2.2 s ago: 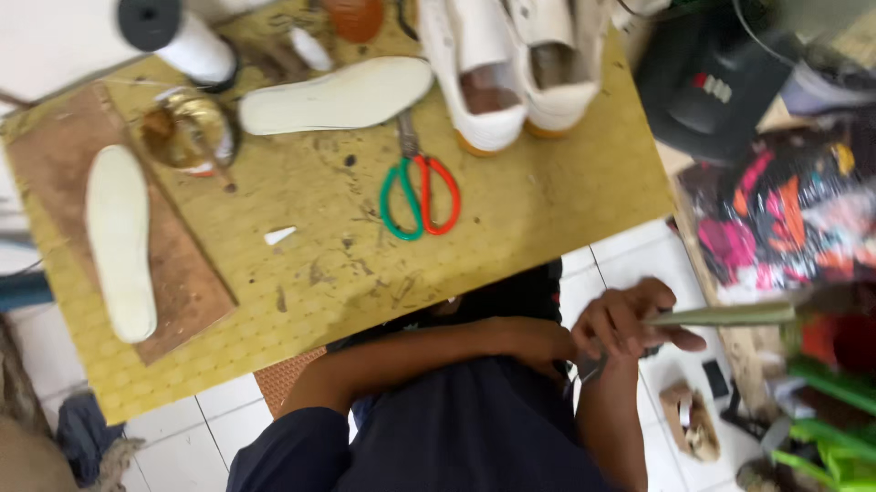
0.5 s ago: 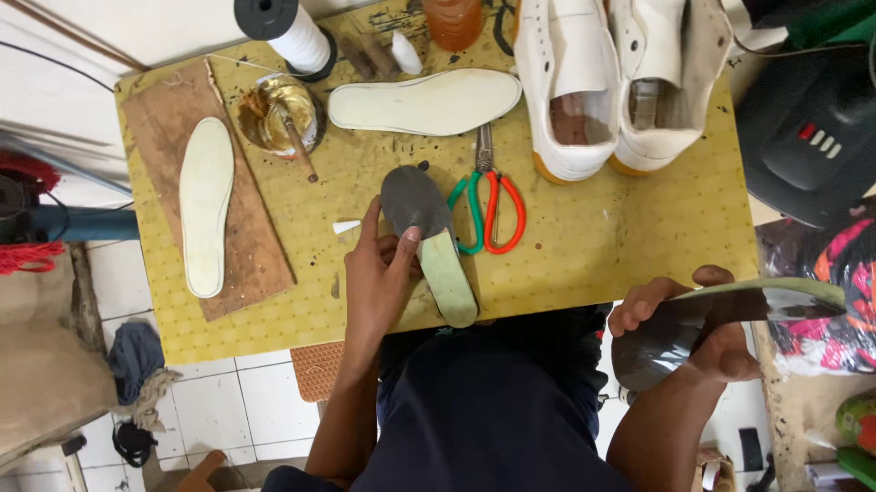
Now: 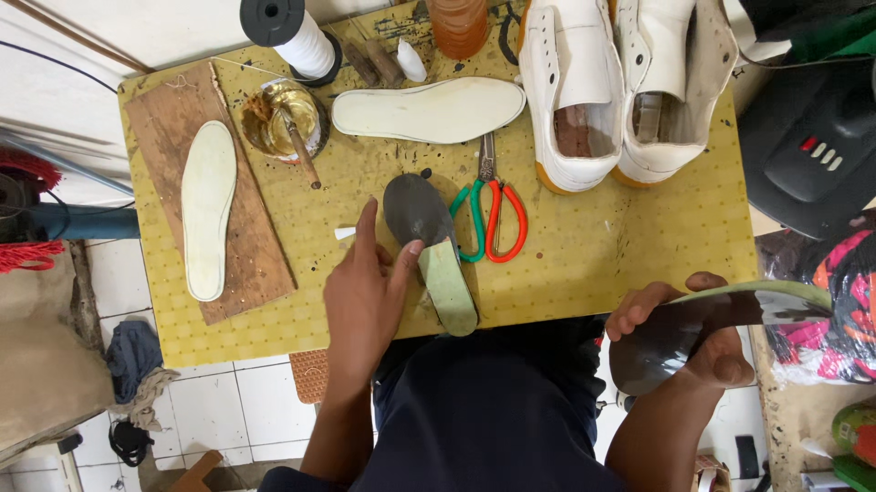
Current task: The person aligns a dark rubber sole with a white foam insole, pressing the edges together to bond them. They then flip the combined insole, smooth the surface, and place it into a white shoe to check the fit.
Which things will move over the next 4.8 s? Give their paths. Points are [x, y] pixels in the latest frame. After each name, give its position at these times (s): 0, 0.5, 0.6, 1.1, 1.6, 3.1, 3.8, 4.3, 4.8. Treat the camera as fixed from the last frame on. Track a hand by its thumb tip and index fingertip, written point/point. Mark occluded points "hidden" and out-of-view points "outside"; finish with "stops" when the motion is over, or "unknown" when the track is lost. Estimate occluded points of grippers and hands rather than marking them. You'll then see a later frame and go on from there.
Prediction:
dark rubber sole with green foam backing: [709, 314] [695, 334] [682, 340] [660, 364] [649, 374] [609, 397] [634, 418] [730, 394] [723, 328]
white foam insole: [430, 111] [428, 111] [430, 113] [433, 114] [423, 105] [434, 386] [542, 304] [579, 281] [605, 270]
left hand: [415, 249]/[373, 208] [384, 148]/[397, 118] [387, 139]/[401, 116] [382, 136]/[401, 112] [383, 121]/[397, 114] [433, 350]/[441, 353] [517, 249]/[555, 272] [508, 254]/[552, 237] [510, 256]/[533, 233]
right hand: [727, 373]/[696, 294] [728, 396]/[685, 304] [717, 396]/[670, 315] [688, 409]/[647, 331] [677, 414]/[637, 342] [651, 341]/[644, 311] [632, 433]/[632, 372] [707, 415]/[724, 386] [672, 320]/[743, 299]

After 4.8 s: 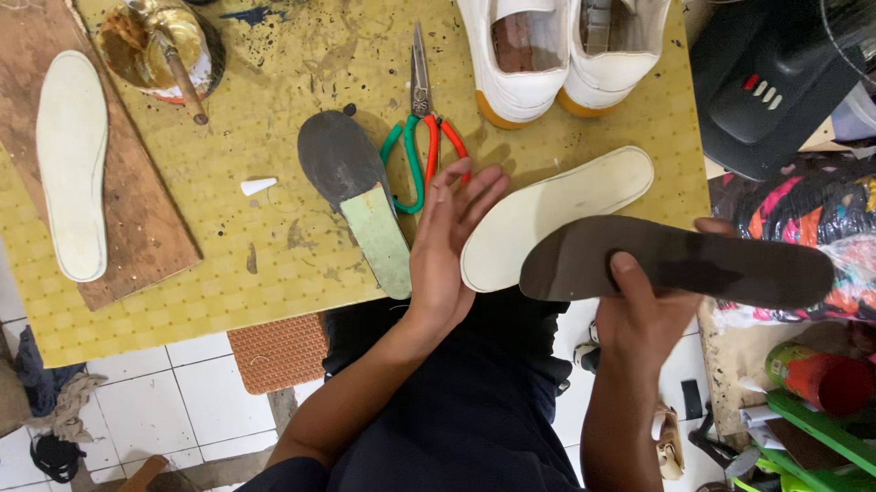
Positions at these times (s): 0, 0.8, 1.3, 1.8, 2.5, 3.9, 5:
dark rubber sole with green foam backing: [676, 261] [627, 246] [614, 239] [562, 215] [579, 251] [573, 238] [567, 237]
dark rubber sole with green foam backing: [361, 202] [338, 204] [272, 146] [280, 153] stops
white foam insole: [552, 212] [530, 199] [530, 199] [530, 199] [530, 199] [527, 194] [524, 195]
left hand: [443, 197]/[470, 171] [421, 300]/[402, 243] [372, 224]/[358, 166] [466, 284]/[447, 234] [451, 296]/[442, 274] [448, 275]/[426, 241] [449, 275]/[426, 240]
right hand: [623, 258]/[696, 228] [593, 245]/[652, 223] [566, 238]/[637, 212] [525, 234]/[581, 179] [527, 275]/[553, 240] [523, 251]/[579, 214] [513, 250]/[567, 211]

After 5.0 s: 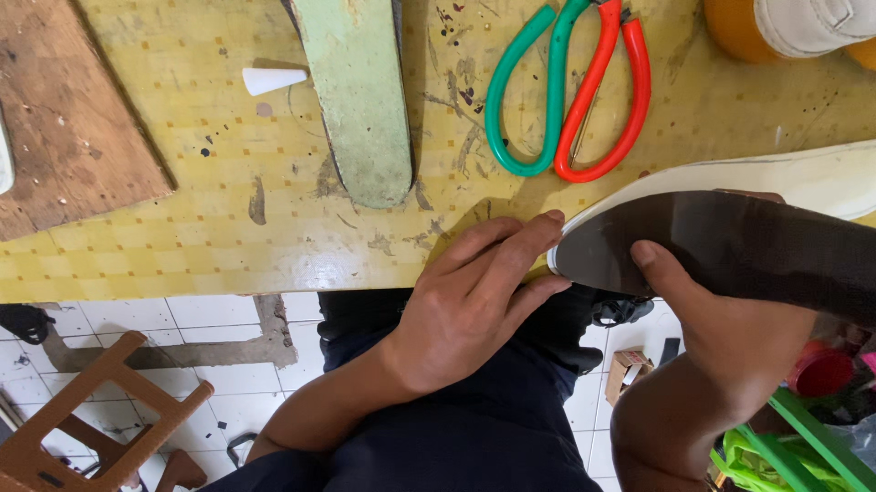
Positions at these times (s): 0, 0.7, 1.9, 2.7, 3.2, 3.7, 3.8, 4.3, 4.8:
dark rubber sole with green foam backing: [742, 249] [741, 249] [747, 240] [751, 236] [806, 294] [775, 440] [749, 454] [706, 471] [726, 459]
white foam insole: [721, 179] [722, 180] [729, 174] [734, 174] [727, 222] [772, 225] [814, 217] [795, 223] [702, 250]
left hand: [568, 282]/[555, 231] [568, 279]/[559, 231] [570, 283]/[561, 263] [567, 279]/[561, 264] [570, 290]/[570, 274] [661, 349]/[607, 306] [690, 303]/[655, 294] [719, 303]/[738, 297] [699, 337]/[768, 287]
right hand: [646, 246]/[747, 204] [643, 243]/[710, 218] [643, 237]/[735, 220] [650, 239]/[716, 207] [755, 303]/[766, 264] [779, 460]/[665, 420] [738, 469]/[680, 446] outside/[676, 448] [719, 481]/[667, 402]

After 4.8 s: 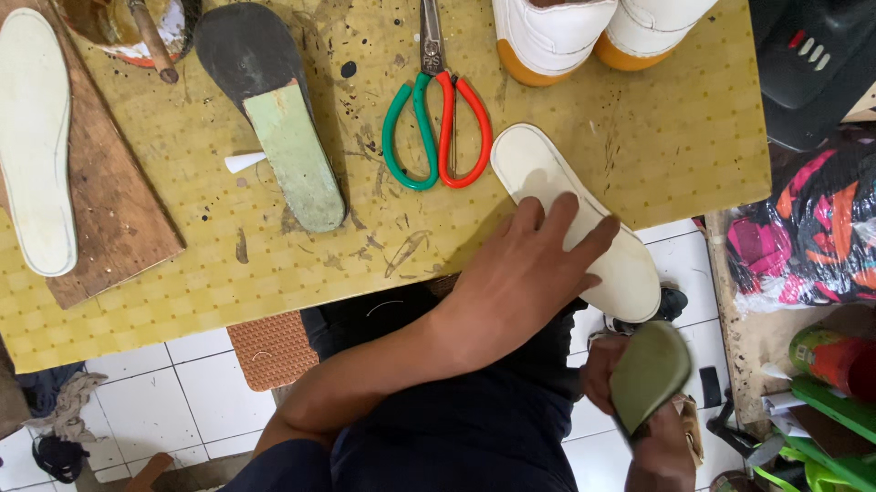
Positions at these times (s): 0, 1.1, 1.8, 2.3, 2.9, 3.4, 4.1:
dark rubber sole with green foam backing: [643, 385] [698, 302] [609, 319] [597, 288] [588, 243] [623, 272] [488, 327]
white foam insole: [575, 221] [552, 224] [559, 217] [559, 217] [519, 196] [521, 224] [328, 294]
scissors with green and red handles: [434, 90] [390, 86] stops
left hand: [589, 285]/[607, 227] [485, 211]/[456, 170] [522, 362]/[518, 259] [461, 292]/[432, 225] [464, 247]/[439, 198] [460, 264]/[446, 201] [203, 332]/[307, 226]
right hand: [638, 403]/[591, 353] [666, 331]/[671, 256] [605, 358]/[610, 255] [602, 333]/[599, 255] [587, 290]/[586, 206] [609, 329]/[606, 223] [446, 374]/[474, 277]

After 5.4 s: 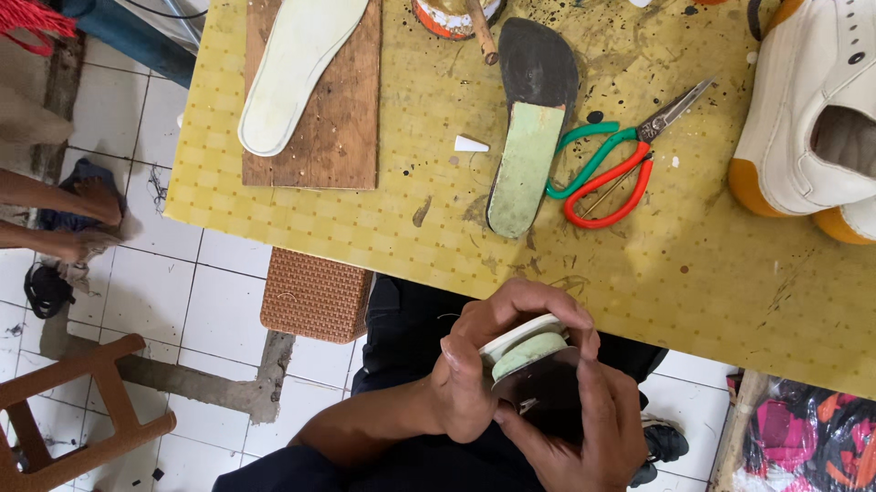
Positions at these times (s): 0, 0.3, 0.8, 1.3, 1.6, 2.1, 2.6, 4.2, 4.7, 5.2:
dark rubber sole with green foam backing: [545, 390] [541, 389] [537, 391] [534, 389] [533, 393] [536, 390] [536, 387] [545, 418] [580, 366] [585, 346]
white foam insole: [520, 338] [516, 341] [512, 343] [511, 341] [508, 344] [510, 339] [512, 338] [495, 371] [534, 311] [562, 300]
left hand: [449, 354]/[580, 328] [446, 357]/[576, 329] [438, 356]/[571, 332] [435, 353]/[570, 331] [432, 359]/[568, 335] [432, 355]/[570, 332] [423, 361]/[573, 331] [398, 436]/[557, 338] [460, 406]/[562, 261] [492, 413]/[563, 258]
right hand: [496, 390]/[589, 357] [493, 393]/[589, 358] [492, 392]/[582, 359] [493, 387]/[587, 356] [494, 391]/[583, 363] [490, 396]/[582, 358] [491, 399]/[584, 359] [558, 425]/[585, 437] [516, 439]/[604, 360] [542, 444]/[616, 343]

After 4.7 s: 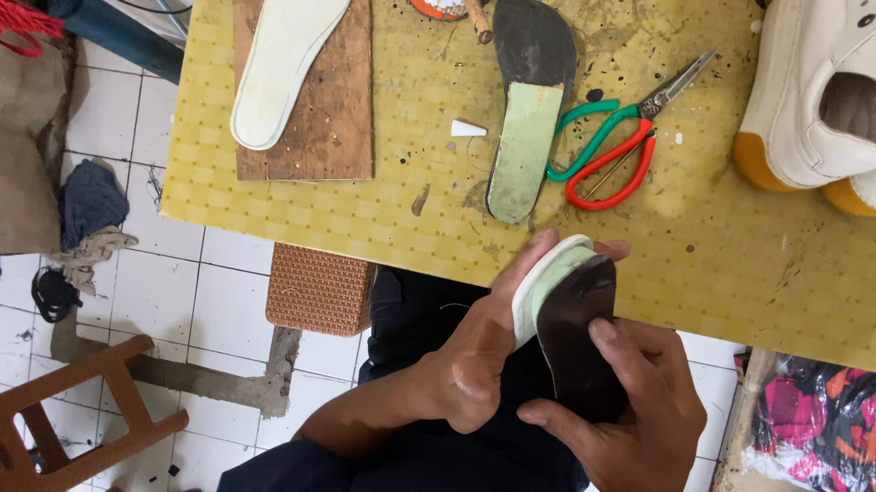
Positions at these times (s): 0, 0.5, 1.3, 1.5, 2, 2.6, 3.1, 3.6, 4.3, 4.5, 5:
dark rubber sole with green foam backing: [578, 342] [583, 321] [568, 320] [568, 319] [551, 357] [536, 364] [504, 328] [669, 305] [591, 271] stops
white foam insole: [531, 290] [553, 278] [541, 276] [540, 277] [518, 314] [493, 289] [483, 252] [640, 227] [577, 235] [577, 236] [576, 246]
left hand: [453, 382]/[555, 234] [485, 387]/[556, 232] [451, 395]/[561, 216] [449, 402]/[561, 214] [430, 407]/[562, 260] [459, 371]/[551, 245] [364, 298]/[452, 184] [515, 257]/[529, 163] [506, 287]/[500, 259] [492, 280]/[485, 256] [488, 275]/[484, 258]
right hand: [517, 418]/[603, 336] [543, 422]/[615, 319] [565, 392]/[604, 313] [560, 388]/[601, 313] [535, 399]/[587, 356] [540, 403]/[580, 333] [604, 441]/[607, 328] [804, 374]/[834, 293] [675, 276]/[667, 252] [674, 285]/[675, 259] [661, 295]/[680, 263]

